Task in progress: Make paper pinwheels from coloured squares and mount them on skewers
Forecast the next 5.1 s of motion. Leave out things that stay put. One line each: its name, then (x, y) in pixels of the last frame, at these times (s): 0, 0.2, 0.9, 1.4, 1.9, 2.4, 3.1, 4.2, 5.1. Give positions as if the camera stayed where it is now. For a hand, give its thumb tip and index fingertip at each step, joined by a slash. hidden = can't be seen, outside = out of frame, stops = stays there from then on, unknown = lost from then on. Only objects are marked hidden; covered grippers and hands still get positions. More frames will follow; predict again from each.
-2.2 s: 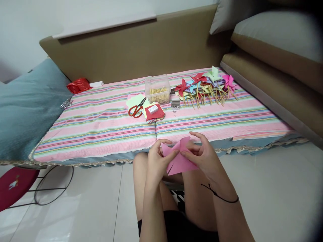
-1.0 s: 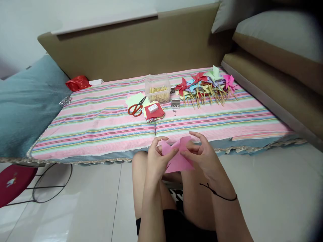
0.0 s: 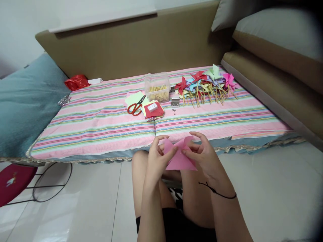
left hand: (180, 145)/(169, 139) (182, 148)/(169, 138) (181, 148)/(165, 141) (181, 147)/(165, 141) (181, 148)/(165, 141) (173, 143)/(165, 138) (169, 155)/(178, 148) (181, 151)/(179, 149) (182, 149)/(174, 149)

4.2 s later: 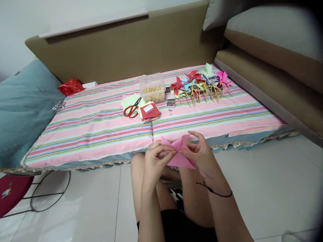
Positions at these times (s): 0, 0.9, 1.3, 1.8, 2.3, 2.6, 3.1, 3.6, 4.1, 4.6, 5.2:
pink paper pinwheel: (179, 151) (177, 152) (177, 151) (176, 152) (175, 152) (176, 152) (176, 156) (179, 164) (179, 166) (180, 164) (178, 151)
left hand: (178, 152)/(176, 151) (178, 150)/(170, 150) (178, 150)/(159, 140) (178, 150)/(162, 141) (175, 149)/(159, 141) (177, 149)/(160, 142) (176, 154)/(163, 141) (175, 163)/(166, 143) (177, 167)/(169, 145) (176, 164)/(167, 148) (176, 151)/(159, 142)
right hand: (179, 149)/(188, 133) (179, 149)/(188, 133) (178, 149)/(187, 133) (178, 150)/(187, 133) (179, 147)/(186, 133) (177, 150)/(186, 132) (177, 153)/(185, 135) (179, 162)/(180, 140) (179, 164)/(180, 140) (178, 160)/(182, 137) (176, 149)/(187, 129)

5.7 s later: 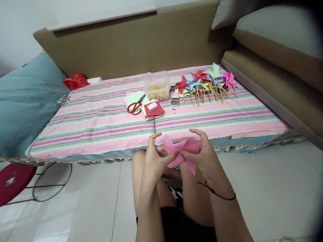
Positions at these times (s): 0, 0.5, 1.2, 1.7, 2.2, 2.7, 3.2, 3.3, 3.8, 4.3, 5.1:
pink paper pinwheel: (180, 151) (176, 146) (171, 147) (175, 147) (177, 149) (177, 147) (177, 148) (177, 148) (177, 150) stops
left hand: (180, 151)/(164, 136) (174, 146)/(156, 138) (173, 145)/(156, 139) (177, 147)/(159, 140) (178, 149)/(160, 141) (176, 147)/(156, 141) (177, 147)/(158, 140) (177, 148)/(158, 141) (178, 149)/(160, 142) (178, 149)/(160, 141) (179, 150)/(162, 138)
right hand: (179, 150)/(189, 131) (188, 139)/(190, 133) (181, 148)/(181, 144) (180, 146)/(185, 147) (180, 149)/(187, 134) (189, 143)/(190, 139) (182, 148)/(187, 149) (181, 150)/(187, 149) (180, 152)/(188, 139) stops

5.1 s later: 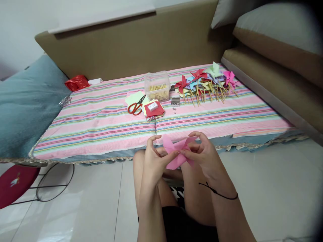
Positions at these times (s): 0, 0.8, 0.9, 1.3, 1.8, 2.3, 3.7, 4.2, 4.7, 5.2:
pink paper pinwheel: (179, 151) (180, 150) (180, 150) (179, 150) (177, 148) (170, 142) (167, 135) (167, 134) (169, 136) (171, 138)
small metal pin: hidden hidden hidden hidden hidden hidden (178, 111) (184, 114) (174, 136) (175, 140)
left hand: (179, 150)/(163, 138) (182, 153)/(165, 139) (181, 151)/(165, 138) (180, 150)/(163, 139) (177, 147)/(160, 137) (169, 140)/(153, 136) (165, 132)/(154, 134) (164, 132)/(152, 133) (170, 136)/(154, 133) (174, 136)/(156, 131)
right hand: (180, 151)/(190, 138) (181, 148)/(192, 137) (181, 148)/(193, 137) (180, 149)/(192, 137) (178, 146)/(190, 136) (181, 137)/(186, 130) (180, 107)/(181, 110) (186, 113)/(188, 112) (176, 136)/(175, 137) (177, 138)/(177, 140)

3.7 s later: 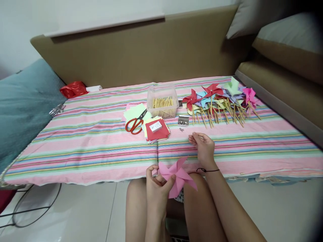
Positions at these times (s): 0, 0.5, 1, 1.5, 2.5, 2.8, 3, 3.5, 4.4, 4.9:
pink paper pinwheel: (176, 176) (178, 182) (185, 199) (191, 209) (193, 211) (195, 211) (195, 212) (194, 214) (197, 214) (199, 216)
small metal pin: (190, 136) (203, 152) (194, 203) (197, 214) (199, 216) (200, 217) (199, 217) (198, 219) hidden hidden
left hand: (174, 173)/(159, 170) (175, 181)/(156, 174) (187, 199)/(160, 183) (196, 213)/(164, 187) (199, 216)/(168, 191) (198, 215)/(169, 192) (198, 217)/(169, 193) (197, 218)/(169, 194) (198, 218)/(168, 191) (198, 223)/(169, 183)
right hand: (193, 133)/(193, 134) (208, 152)/(209, 150) (197, 203)/(196, 205) (200, 211)/(201, 218) (201, 217)/(202, 218) (203, 218)/(204, 217) (203, 218)/(203, 220) (201, 218)/(203, 224) (204, 218)/(217, 204) (208, 225)/(217, 193)

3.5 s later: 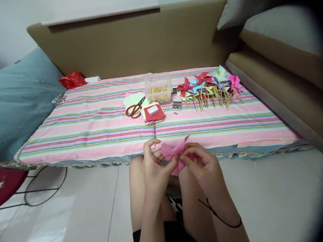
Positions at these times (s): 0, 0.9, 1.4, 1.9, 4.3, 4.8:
pink paper pinwheel: (177, 153) (178, 153) (180, 155) (180, 157) hidden (149, 149)
wooden skewer: hidden hidden hidden hidden (155, 75) (178, 111)
left hand: (179, 155)/(160, 144) (179, 155)/(160, 142) (179, 156)/(161, 139) (184, 159)/(165, 141) unknown
right hand: (182, 155)/(182, 158) (183, 155)/(192, 146) (185, 156)/(194, 143) (185, 159)/(194, 145) (155, 80)/(156, 80) (181, 117)/(178, 120)

